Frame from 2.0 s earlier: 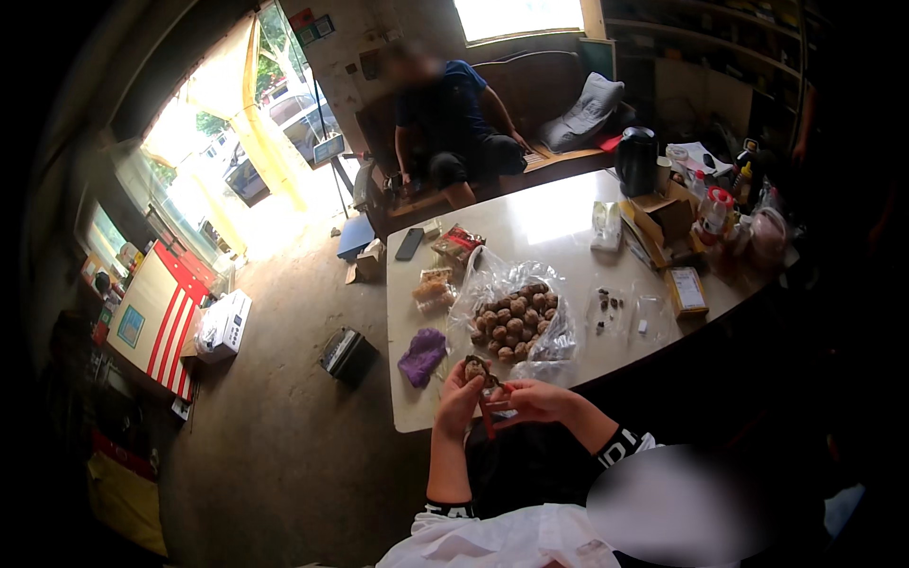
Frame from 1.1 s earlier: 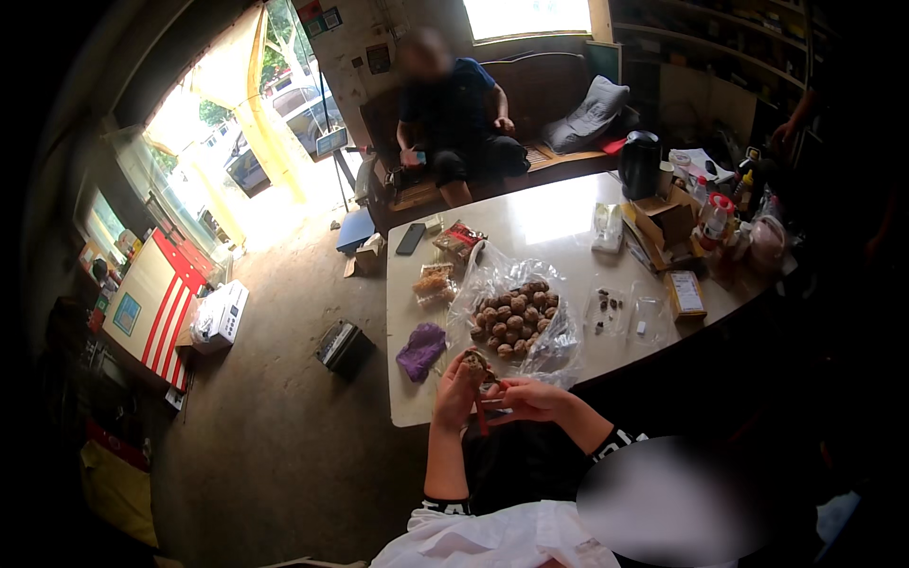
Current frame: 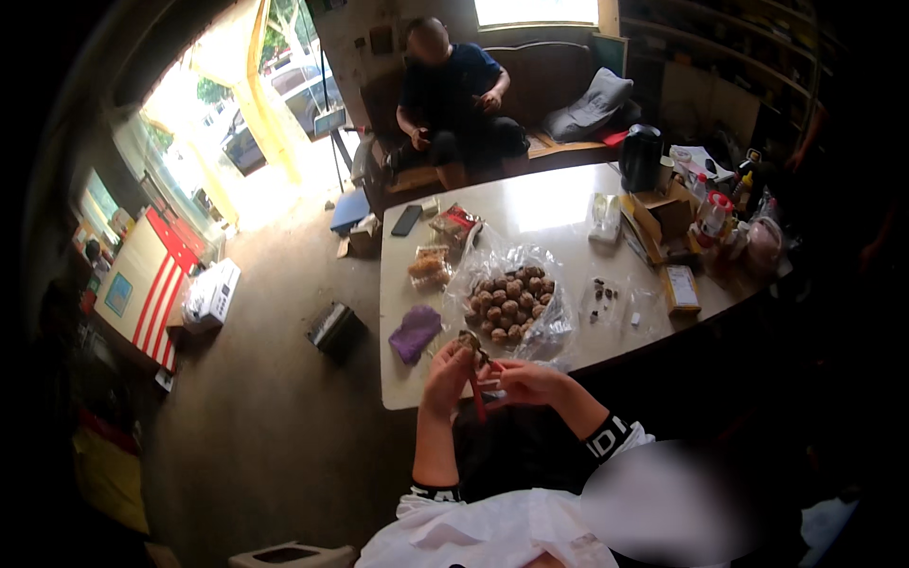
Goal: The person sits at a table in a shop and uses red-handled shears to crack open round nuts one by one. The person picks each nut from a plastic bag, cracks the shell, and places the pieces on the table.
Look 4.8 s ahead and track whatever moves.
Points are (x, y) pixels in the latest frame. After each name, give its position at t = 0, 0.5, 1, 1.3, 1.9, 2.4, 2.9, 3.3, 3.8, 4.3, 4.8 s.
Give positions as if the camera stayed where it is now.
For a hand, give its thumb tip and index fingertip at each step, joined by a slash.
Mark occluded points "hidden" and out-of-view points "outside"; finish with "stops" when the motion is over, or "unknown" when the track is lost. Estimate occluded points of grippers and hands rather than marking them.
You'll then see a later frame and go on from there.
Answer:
red-handled nutcracker shears: (479, 369) (471, 371) (475, 371) (474, 370) (463, 372) (471, 375) (472, 380) (476, 383) stops
walnut: (463, 346) (471, 345) (475, 347) (467, 351) (458, 348) (458, 354) (461, 358) (469, 358) (471, 361) (476, 368) (461, 375)
left hand: (463, 346)/(472, 342) (465, 345)/(477, 341) (462, 342)/(479, 342) (454, 341)/(478, 339) (440, 336)/(465, 333) (439, 337)/(464, 338) (442, 340)/(467, 344) (451, 339)/(477, 344) (453, 339)/(482, 344) (462, 349)/(483, 354) (442, 361)/(467, 363)
right hand: (494, 380)/(483, 375) (512, 388)/(482, 376) (515, 384)/(485, 377) (508, 384)/(480, 376) (503, 378)/(478, 369) (495, 388)/(475, 397) (490, 396)/(480, 413) (478, 404)/(479, 415) (482, 404)/(483, 414) (500, 407)/(476, 414) (511, 415)/(492, 419)

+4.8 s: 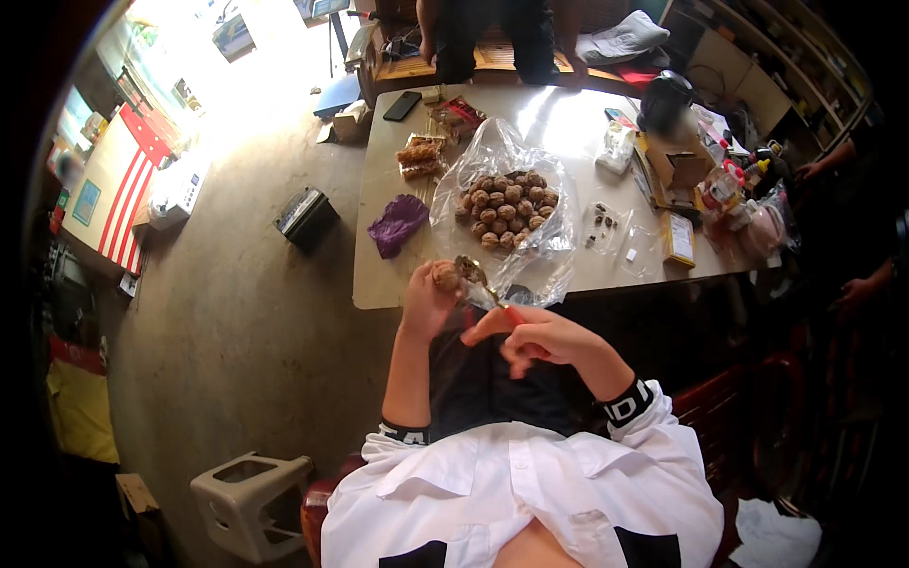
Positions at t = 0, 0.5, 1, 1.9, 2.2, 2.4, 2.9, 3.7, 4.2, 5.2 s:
red-handled nutcracker shears: (494, 298) (493, 269) (493, 304) (483, 276) (505, 287) stops
walnut: (446, 278) (447, 264) (506, 226) (446, 273) (476, 280) (477, 284) (479, 278) (472, 281) (474, 279) (452, 273)
left hand: (427, 259)/(455, 266) (443, 267)/(451, 251) (503, 213)/(512, 220) (454, 283)/(447, 260) (475, 293)/(469, 265) (479, 299)/(478, 265) (482, 289)/(478, 262) (477, 292)/(476, 265) (480, 293)/(477, 254) (439, 272)/(445, 258)
right hand: (506, 332)/(483, 334) (506, 284)/(514, 288) (518, 325)/(527, 330) (491, 292)/(500, 283) (476, 285)/(474, 266) (486, 286)/(476, 268) (496, 274)/(485, 270) (483, 279)/(478, 265) (485, 261)/(484, 255) (470, 262)/(469, 264)

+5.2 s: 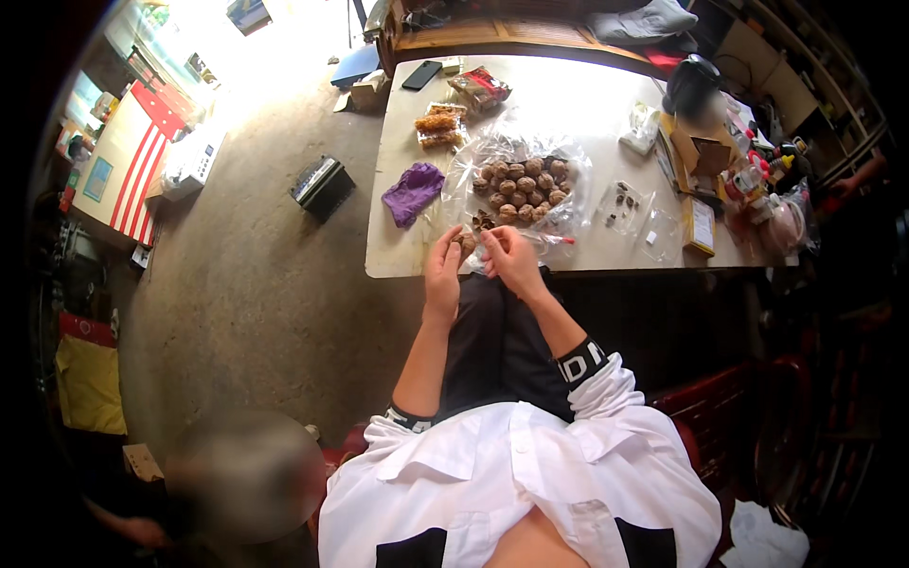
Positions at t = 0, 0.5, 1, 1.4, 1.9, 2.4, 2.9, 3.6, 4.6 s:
walnut: (467, 244) (496, 246) (504, 243) (501, 245) (507, 249) (510, 236) (508, 229) (515, 236) (496, 237)
left hand: (454, 243)/(460, 229) (478, 253)/(486, 236) (494, 245)/(501, 226) (497, 247)/(504, 230) (493, 240)/(505, 237) (472, 212)/(478, 210) (508, 239)/(503, 215) (516, 248)/(512, 223) (483, 232)/(498, 228)
right hand: (486, 234)/(485, 236) (510, 233)/(496, 247) (519, 230)/(498, 229) (511, 232)/(500, 236) (513, 237)/(501, 238) (520, 223)/(504, 217) (520, 221)/(502, 219) (531, 225)/(510, 232) (506, 237)/(486, 254)

